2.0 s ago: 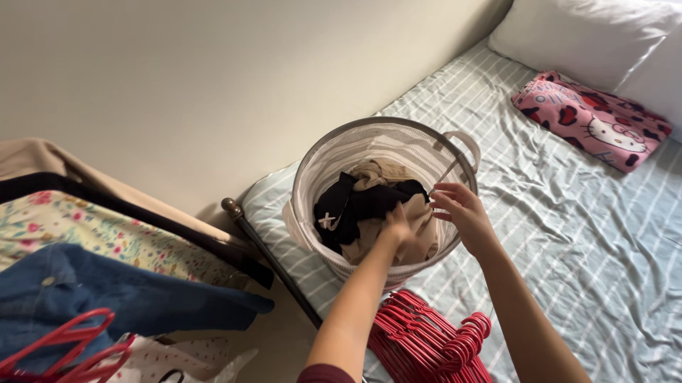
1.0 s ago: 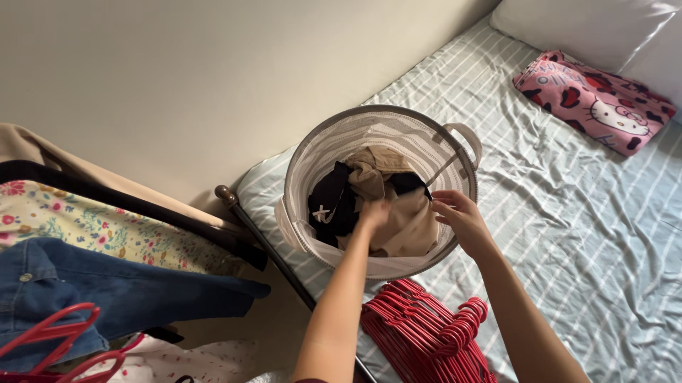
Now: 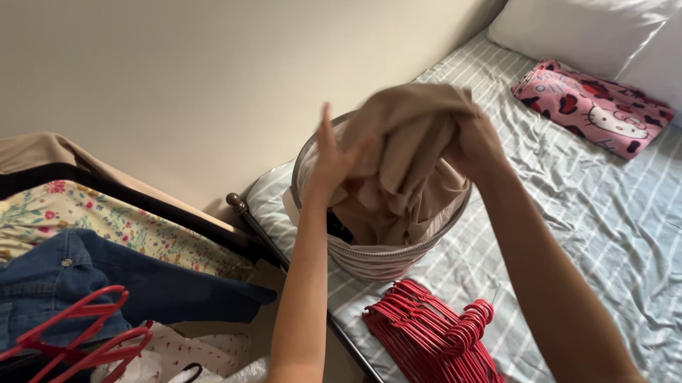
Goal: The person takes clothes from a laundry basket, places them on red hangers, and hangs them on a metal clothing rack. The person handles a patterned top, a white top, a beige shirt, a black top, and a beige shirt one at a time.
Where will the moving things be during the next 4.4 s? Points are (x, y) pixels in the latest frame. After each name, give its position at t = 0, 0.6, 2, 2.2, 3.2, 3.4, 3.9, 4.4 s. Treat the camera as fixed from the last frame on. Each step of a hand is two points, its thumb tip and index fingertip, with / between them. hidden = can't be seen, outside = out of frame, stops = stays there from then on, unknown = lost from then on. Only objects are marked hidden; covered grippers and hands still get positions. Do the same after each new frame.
beige blazer-style shirt: (405, 154) (352, 99) outside outside outside outside outside outside
left hand: (372, 140)/(330, 105) (290, 68)/(313, 47) (217, 358)/(216, 346) outside/(129, 369) outside outside outside/(272, 339) (237, 314)/(239, 300)
right hand: (457, 100)/(438, 100) (425, 95)/(417, 77) (333, 313)/(324, 319) outside/(281, 362) (329, 289)/(310, 259) (313, 283)/(306, 264) outside/(272, 340) (280, 373)/(286, 321)

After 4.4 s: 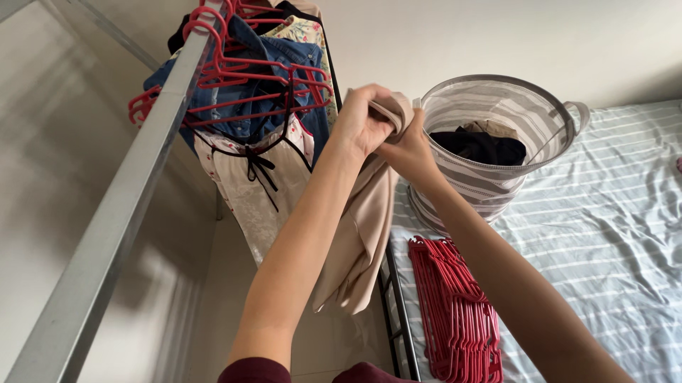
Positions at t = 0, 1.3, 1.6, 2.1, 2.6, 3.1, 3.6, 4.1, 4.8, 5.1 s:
beige blazer-style shirt: (364, 207) (364, 181) (360, 181) (371, 235) (394, 256) (393, 256) (375, 243) (368, 210) (346, 208) (351, 206)
red plastic hanger: hidden hidden hidden hidden (443, 299) (441, 298) (460, 256) (446, 188) (418, 121) (438, 117)
left hand: (383, 92)/(386, 90) (339, 105)/(332, 99) (328, 112)/(326, 111) (383, 182)/(382, 181) (398, 221)/(397, 221) (394, 221)/(392, 221) (372, 200)/(368, 207) (379, 150)/(373, 153) (383, 96)/(374, 98) (392, 96)/(390, 89)
right hand: (377, 142)/(396, 122) (428, 130)/(429, 129) (432, 140)/(425, 145) (469, 245)/(472, 241) (442, 291)/(448, 297) (435, 302)/(442, 306) (483, 258)/(485, 256) (454, 172)/(457, 167) (402, 160)/(411, 155) (375, 184)/(379, 174)

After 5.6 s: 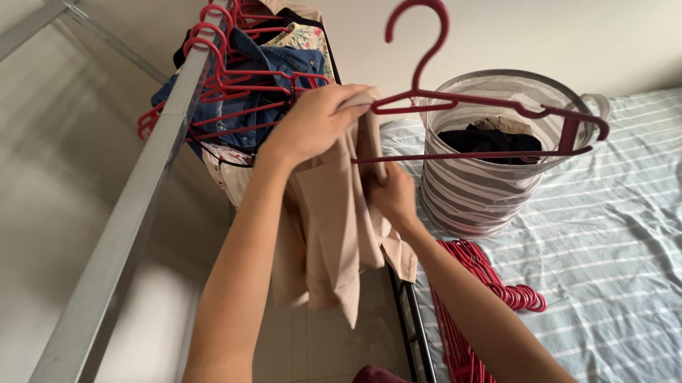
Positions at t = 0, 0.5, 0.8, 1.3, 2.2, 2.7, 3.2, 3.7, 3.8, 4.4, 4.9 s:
beige blazer-style shirt: (336, 213) (345, 196) (347, 187) (354, 183) (360, 211) (355, 208) (342, 179) (342, 187) (343, 191) (318, 200) (282, 186)
red plastic hanger: (421, 122) (334, 137) (333, 134) (337, 121) (349, 148) (355, 143) (353, 118) (339, 120) (341, 125) (303, 146) (237, 123)
left hand: (367, 104)/(371, 86) (297, 125)/(296, 111) (298, 124)/(299, 114) (302, 114)/(293, 113) (283, 136)/(278, 130) (259, 156)/(265, 164) (246, 135)/(248, 139) (256, 143)/(249, 144) (256, 147)/(251, 152) (227, 164)/(228, 170) (171, 144)/(170, 146)
right hand: (374, 178)/(378, 168) (462, 141)/(458, 137) (453, 118)/(449, 105) (416, 117)/(430, 91) (428, 131)/(428, 123) (429, 130)/(429, 118) (435, 111)/(433, 96) (426, 103)/(423, 93) (426, 102)/(423, 97) (391, 131)/(390, 121) (317, 106)/(319, 95)

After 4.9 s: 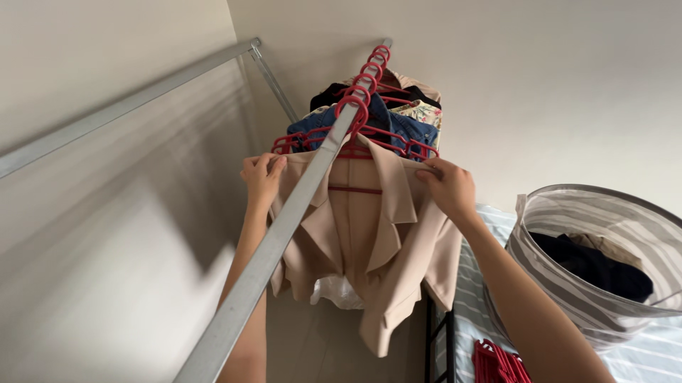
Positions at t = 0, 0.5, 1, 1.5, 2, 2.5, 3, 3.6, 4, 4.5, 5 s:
beige blazer-style shirt: (362, 229) (349, 223) (347, 216) (318, 213) stops
black top: (591, 266) (591, 266) (591, 266) (591, 266) (591, 266) (591, 266) (644, 239) (662, 223) (672, 210) (614, 211) (500, 263)
left hand: (284, 161)/(280, 162) (280, 160)/(274, 159) (315, 180)/(305, 170) (446, 242)/(456, 240) (538, 274)/(545, 274) (554, 289)/(545, 293) (652, 203)/(672, 213) (583, 266)/(611, 213) (610, 208)/(619, 198) (568, 208)/(576, 204) (501, 211)/(490, 213)
right hand: (421, 173)/(426, 165) (404, 175)/(406, 166) (419, 177)/(426, 161) (541, 276)/(541, 264) (621, 317)/(614, 309) (632, 303)/(625, 298) (573, 287)/(620, 292) outside/(674, 237) outside (628, 244)/(651, 226) (522, 254)/(528, 234)

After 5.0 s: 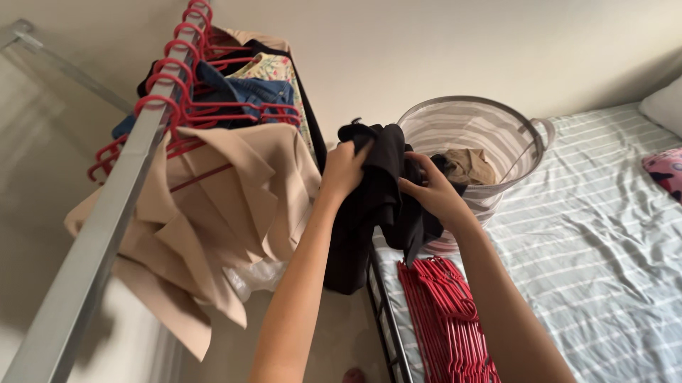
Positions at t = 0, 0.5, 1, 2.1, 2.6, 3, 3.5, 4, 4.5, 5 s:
black top: (373, 202) (352, 231) (315, 208) (333, 221) (346, 231) (346, 254) (358, 220) (350, 222) (343, 204) (326, 228)
left hand: (369, 145)/(363, 149) (345, 171)/(340, 158) (261, 139)/(271, 139) (280, 152)/(291, 151) (293, 127)/(290, 161) (315, 137)/(314, 155) (333, 164)/(318, 136) (335, 187)/(339, 164) (286, 188)/(287, 170) (311, 189)/(293, 149)
right hand: (399, 179)/(402, 156) (369, 183)/(366, 175) (318, 183)/(321, 153) (350, 126)/(347, 135) (361, 128)/(353, 128) (342, 180)/(364, 169) (360, 121)/(359, 127) (358, 116)/(357, 129) (434, 47)/(423, 55) (372, 166)/(385, 125)

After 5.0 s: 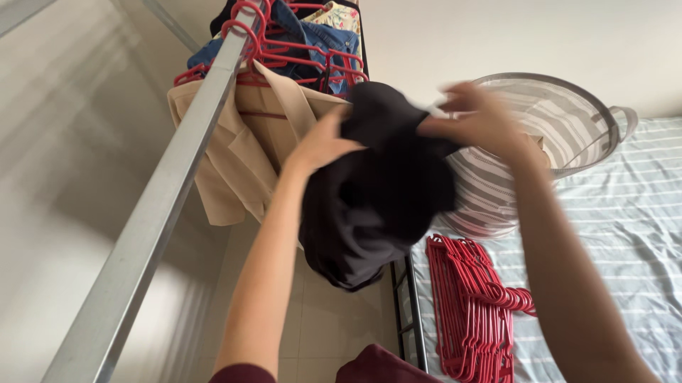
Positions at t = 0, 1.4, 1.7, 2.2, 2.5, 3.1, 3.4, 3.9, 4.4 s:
black top: (373, 186) (385, 232) (396, 232) (419, 231) (429, 250) (379, 247) (381, 237) stops
left hand: (365, 146)/(354, 105) (399, 150)/(409, 140) (403, 157)/(400, 153) (422, 184)/(421, 167) (420, 197)/(422, 190) (389, 198)/(381, 189) (385, 203)/(376, 197) (390, 197)/(377, 205) (388, 198)/(377, 209)
right hand: (431, 131)/(451, 94) (444, 187)/(457, 183) (468, 194)/(472, 178) (485, 203)/(492, 203) (500, 231)/(502, 229) (463, 286)/(464, 287) (441, 299)/(451, 307) (440, 314)/(442, 318) (450, 311)/(450, 311)

